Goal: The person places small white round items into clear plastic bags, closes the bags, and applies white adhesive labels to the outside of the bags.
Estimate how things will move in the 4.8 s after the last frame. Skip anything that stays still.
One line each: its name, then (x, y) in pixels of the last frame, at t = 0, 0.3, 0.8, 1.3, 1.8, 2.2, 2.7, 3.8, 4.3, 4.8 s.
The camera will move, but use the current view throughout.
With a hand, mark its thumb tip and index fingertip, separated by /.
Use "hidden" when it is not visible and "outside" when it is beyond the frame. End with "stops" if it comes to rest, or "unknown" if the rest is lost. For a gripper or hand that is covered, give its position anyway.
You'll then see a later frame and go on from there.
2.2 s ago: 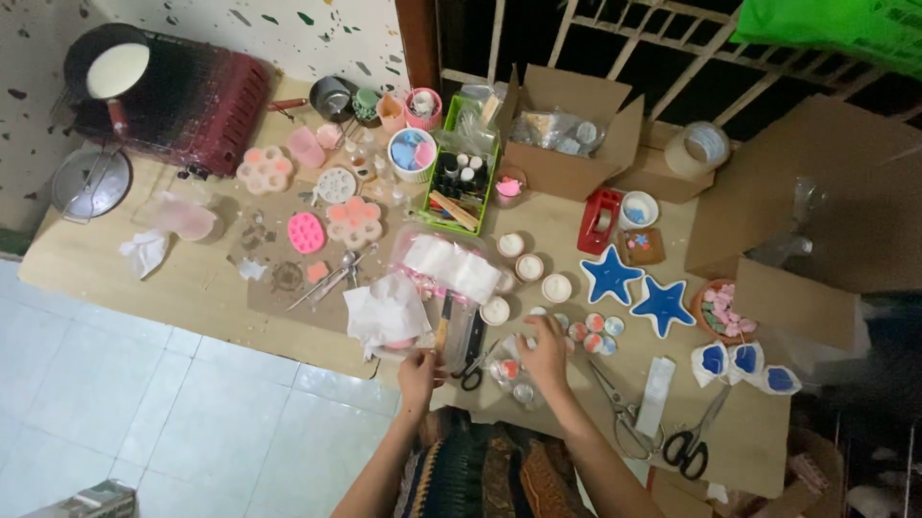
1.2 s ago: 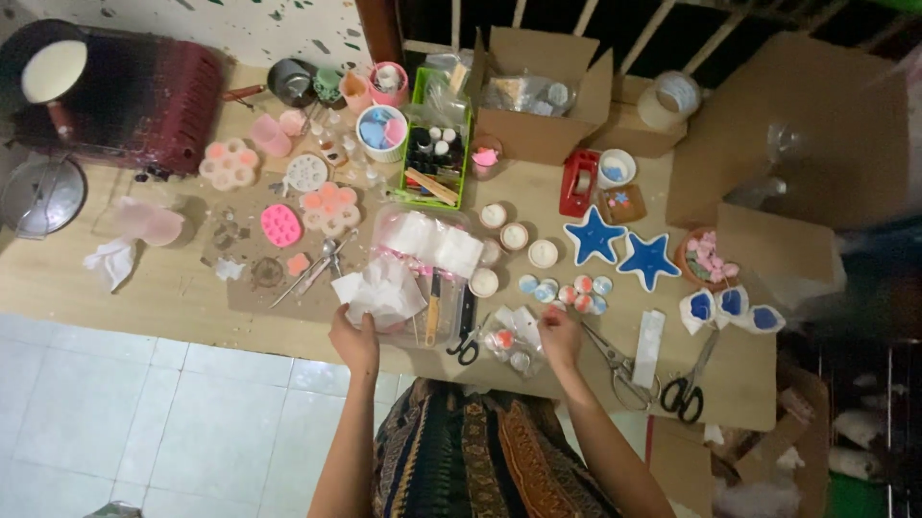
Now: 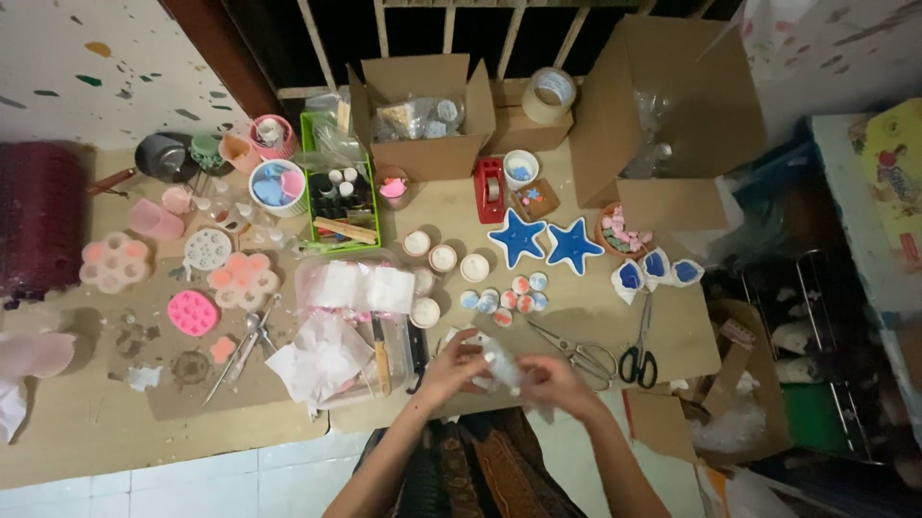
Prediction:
white folded paper strip: (503, 366) (482, 385) (480, 355) (453, 321) (488, 311) (488, 316) (487, 321) (531, 409) (542, 364) (517, 368)
round white and orange tealight: (524, 302) (524, 302) (527, 305) (536, 309) (466, 335) (469, 332) hidden hidden (536, 342) hidden
clear plastic bag with white header: hidden hidden hidden hidden hidden hidden (390, 296) (401, 287) (456, 322) (438, 312)
left hand: (484, 356)/(478, 327) (464, 362)/(467, 354) (447, 345)/(451, 340) (421, 328)/(418, 315) (445, 333)/(455, 323) (447, 337)/(457, 317) (462, 332)/(456, 323) (422, 313)/(421, 297) (452, 321)/(451, 306) (426, 347)/(456, 407)
right hand: (517, 392)/(512, 366) (510, 357)/(494, 360) (524, 309)/(530, 293) (525, 321)/(537, 296) (461, 351)/(474, 328) (463, 349)/(475, 329) (463, 359)/(493, 326) (522, 379)/(508, 372) (554, 344)/(542, 323) (509, 358)/(499, 333)

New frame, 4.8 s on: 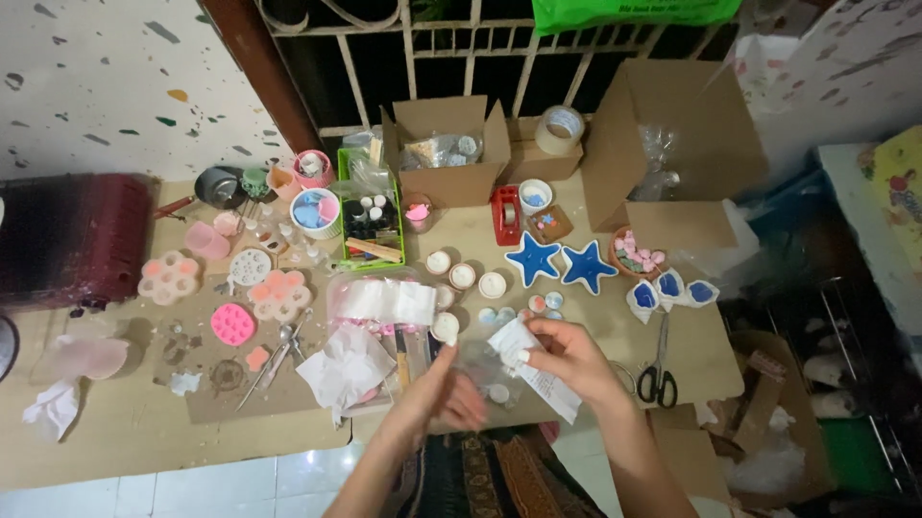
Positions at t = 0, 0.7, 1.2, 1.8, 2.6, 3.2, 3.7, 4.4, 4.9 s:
white folded paper strip: (534, 368) (538, 376) (522, 357) (522, 379) (528, 378) (513, 365) (517, 357) (517, 352) (555, 336)
clear plastic bag with white header: (459, 313) (434, 298) (452, 314) (449, 303) (459, 302) (455, 323) (477, 332) (506, 350) (544, 333)
left hand: (448, 345)/(476, 404) (484, 321)/(488, 317) (484, 322)/(487, 319) (496, 334)/(492, 320) (508, 343)/(498, 326) (481, 327)/(476, 327) (484, 331)/(484, 328) (456, 324)/(468, 318) (449, 334)/(471, 339)
right hand: (526, 357)/(517, 335) (540, 362)/(534, 345) (526, 361)/(524, 341) (511, 361)/(509, 339) (515, 357)/(523, 314) (520, 371)/(520, 327) (530, 365)/(522, 333) (543, 362)/(544, 371) (572, 337)/(576, 343)

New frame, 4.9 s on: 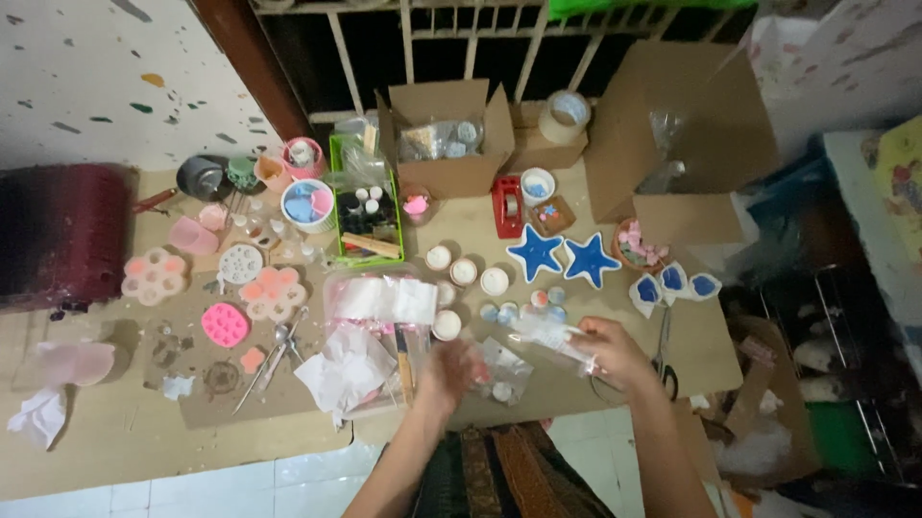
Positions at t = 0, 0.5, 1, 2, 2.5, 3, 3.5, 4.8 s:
white folded paper strip: (555, 337) (540, 344) (604, 340) (609, 352) stops
round white and orange tealight: hidden hidden (451, 303) (541, 319) hidden hidden hidden hidden
clear plastic bag with white header: (545, 334) (516, 338) (435, 305) (541, 316) (557, 323) (683, 378) (825, 431) (823, 347)
left hand: (446, 335)/(469, 339) (490, 343)/(499, 340) (443, 322)/(444, 311) (388, 329)/(411, 309) (564, 354)/(553, 311) (652, 407)/(671, 360) (812, 441)/(825, 398) (823, 358)/(813, 330)
right hand: (572, 338)/(576, 343) (558, 349)/(557, 352) (616, 353)/(618, 351) (551, 327)/(552, 331) (555, 373)/(553, 348) (706, 392)/(711, 373) (851, 404)/(859, 401) (867, 397)/(858, 391)

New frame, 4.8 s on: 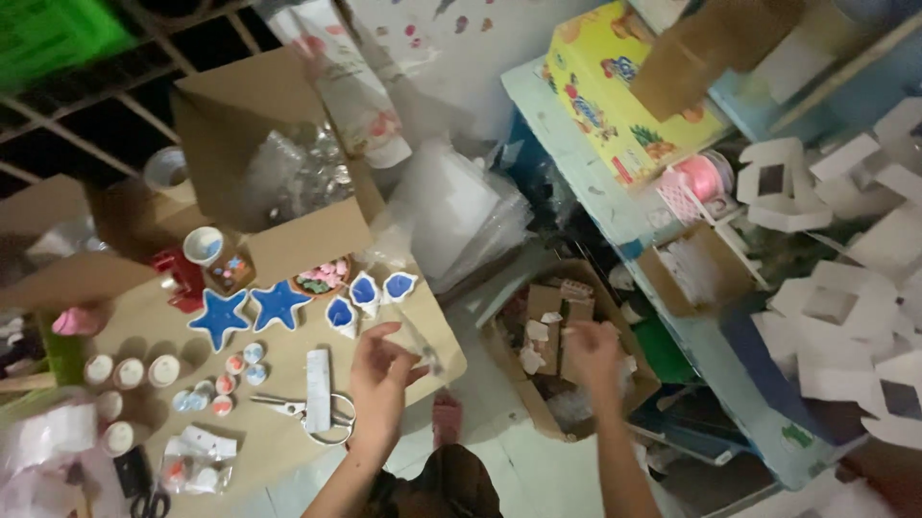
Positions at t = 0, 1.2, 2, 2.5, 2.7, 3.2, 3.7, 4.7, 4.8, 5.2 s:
round white and orange tealight: hidden (313, 412) (305, 411) (315, 405) (303, 416) (305, 424) hidden hidden (300, 436) (301, 443)
clear plastic bag with white header: (411, 342) (302, 401) (292, 395) (307, 388) (298, 402) (299, 410) (297, 411) (312, 460) (298, 425) (299, 435)
left hand: (408, 356)/(398, 327) (320, 447)/(358, 385) (337, 430)/(339, 365) (312, 383)/(345, 364) (296, 390)/(333, 374) (295, 398)/(330, 385) (315, 388)/(329, 418) (346, 438)/(352, 452) (315, 451)/(319, 459) outside
right hand: (571, 333)/(571, 326) (377, 434)/(364, 436) (325, 376)/(325, 366) (320, 376)/(325, 371) (313, 379)/(315, 378) (308, 384)/(316, 382) (298, 399)/(304, 396) (341, 428)/(335, 426) (326, 396)/(323, 395) (313, 414)/(313, 407)

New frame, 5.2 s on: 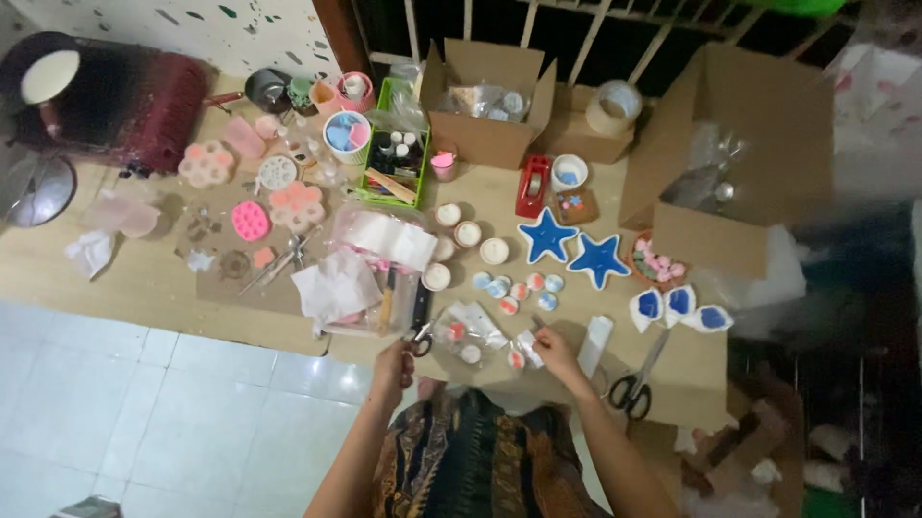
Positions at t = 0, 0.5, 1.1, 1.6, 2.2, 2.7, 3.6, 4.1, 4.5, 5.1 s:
white folded paper strip: (594, 347) (594, 347) (594, 347) (540, 312) (449, 323) (440, 295) (507, 306) (479, 363) (501, 373) (514, 402)
round white and orange tealight: (517, 358) (521, 350) (525, 338) stops
clear plastic bag with white header: (523, 353) (520, 320) stops
round white and blue tealight: (497, 289) (497, 289) (497, 289) (497, 289) (497, 289) (505, 278) (465, 309) hidden hidden hidden
left hand: (407, 344)/(414, 351) (375, 316)/(386, 321) (366, 301)/(379, 305) (469, 311)/(473, 285) (420, 300)/(428, 306) (409, 292)/(411, 281) (456, 303)/(473, 292) (456, 341)/(468, 334) (438, 279)/(438, 268) (423, 255)/(419, 251)
right hand: (533, 342)/(536, 338) (455, 273)/(455, 267) (549, 291)/(563, 290) (536, 328)/(545, 311) (482, 294)/(486, 285) (499, 286)/(511, 269) (463, 322)/(482, 310) (476, 343)/(473, 332) (506, 344)/(499, 337) (521, 366)/(515, 365)

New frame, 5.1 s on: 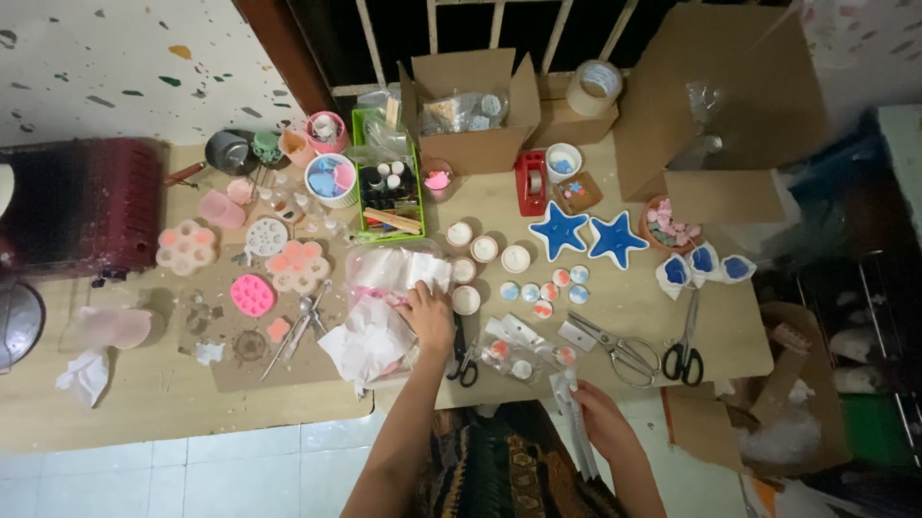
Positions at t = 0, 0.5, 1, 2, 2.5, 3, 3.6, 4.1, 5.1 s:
white folded paper strip: (575, 422) (575, 417) (579, 372) (601, 364) (573, 357) (587, 389) (581, 440) (743, 447) (735, 432)
clear plastic bag with white header: (431, 276) (433, 280) (517, 297) (506, 289) (520, 311) (511, 280) (578, 371) (717, 384) (713, 361)
left hand: (444, 297)/(438, 294) (443, 299)/(439, 296) (487, 298)/(486, 289) (526, 305)/(527, 312) (529, 314)/(531, 321) (536, 317)/(538, 313) (573, 362)/(578, 344) (705, 377)/(701, 363) (693, 371)/(685, 351)
right hand: (573, 384)/(563, 384) (573, 381)/(562, 378) (584, 351)/(573, 321) (598, 345)/(594, 325) (575, 359)/(579, 330) (589, 387)/(587, 348) (585, 450)/(577, 431) (732, 452)/(739, 431) (747, 458)/(745, 406)

